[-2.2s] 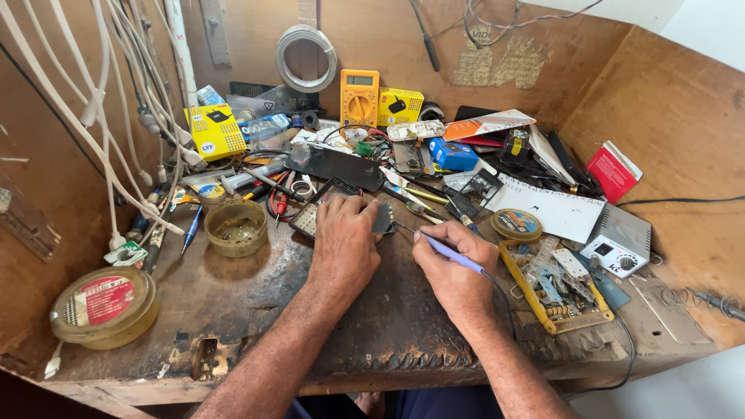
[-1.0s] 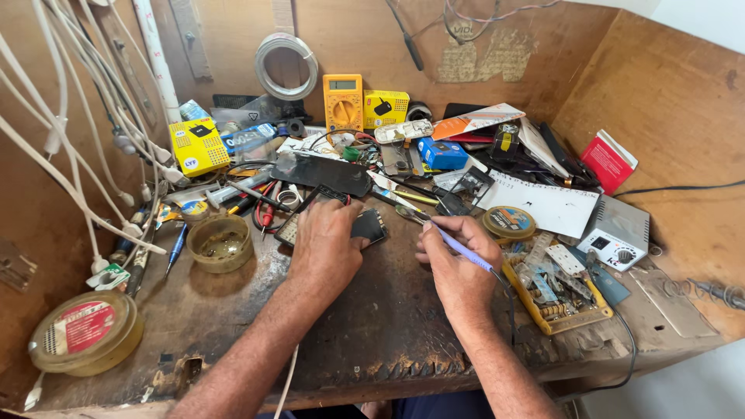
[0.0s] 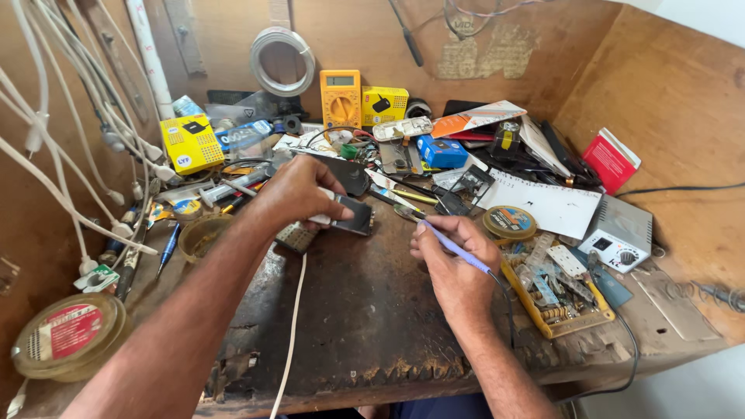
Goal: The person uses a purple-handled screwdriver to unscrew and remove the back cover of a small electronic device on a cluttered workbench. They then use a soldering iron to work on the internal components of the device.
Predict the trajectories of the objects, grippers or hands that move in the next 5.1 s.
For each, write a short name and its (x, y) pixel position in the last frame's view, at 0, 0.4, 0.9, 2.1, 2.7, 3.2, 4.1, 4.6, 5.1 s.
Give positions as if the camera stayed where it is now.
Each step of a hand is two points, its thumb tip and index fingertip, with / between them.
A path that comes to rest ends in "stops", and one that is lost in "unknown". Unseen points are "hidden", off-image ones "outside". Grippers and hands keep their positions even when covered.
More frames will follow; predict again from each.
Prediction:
purple-handled soldering iron: (453, 246) (441, 252) (431, 257) (425, 258) stops
left hand: (344, 215)/(337, 196) (345, 204)/(346, 185) stops
right hand: (424, 228)/(424, 222) (409, 242)/(409, 238) (399, 250)/(404, 239) (392, 251)/(396, 240) stops

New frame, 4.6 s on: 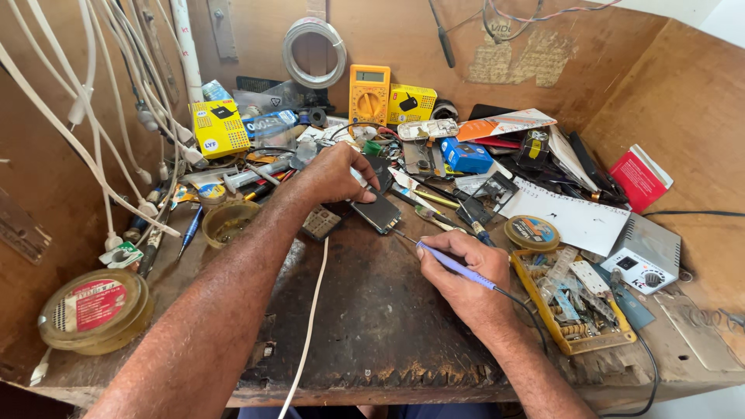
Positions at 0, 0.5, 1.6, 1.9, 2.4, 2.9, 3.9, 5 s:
purple-handled soldering iron: (453, 264) (449, 262) (471, 261) (473, 261) (470, 253) (463, 247) (499, 271) (503, 350)
white charging cable: (314, 307) (313, 308) (310, 311) (312, 314) (312, 318) (315, 323) (313, 328) (309, 329)
left hand: (370, 203)/(376, 185) (371, 203)/(375, 185) (363, 216)/(352, 199) (368, 237)/(362, 204) (369, 237)/(370, 194) (372, 233)/(371, 193) (369, 230)/(366, 193) (374, 224)/(369, 188)
right hand: (420, 254)/(423, 242) (418, 255)/(420, 242) (439, 245)/(444, 243) (440, 243)/(445, 239) (440, 241)/(440, 232) (432, 235)/(431, 231) (471, 251)/(470, 236) (497, 342)/(500, 310)

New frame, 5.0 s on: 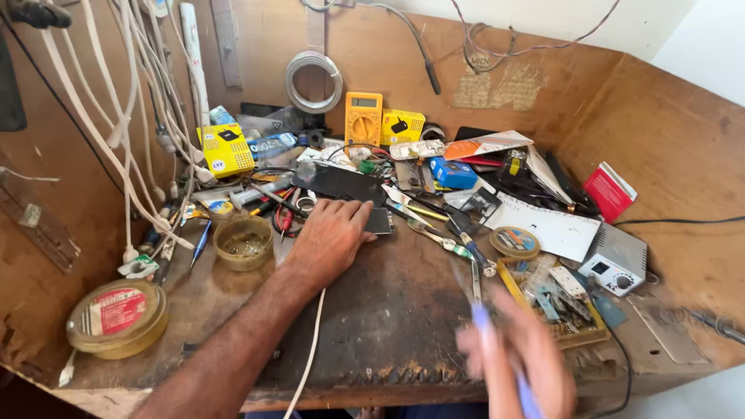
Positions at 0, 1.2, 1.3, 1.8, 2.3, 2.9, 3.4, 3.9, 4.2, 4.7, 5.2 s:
purple-handled soldering iron: (491, 338) (452, 253) stops
left hand: (374, 231)/(370, 198) (360, 233)/(376, 200) stops
right hand: (486, 330)/(488, 303) (425, 242)/(424, 242) (425, 243)/(424, 242) (424, 244)/(425, 243) stops

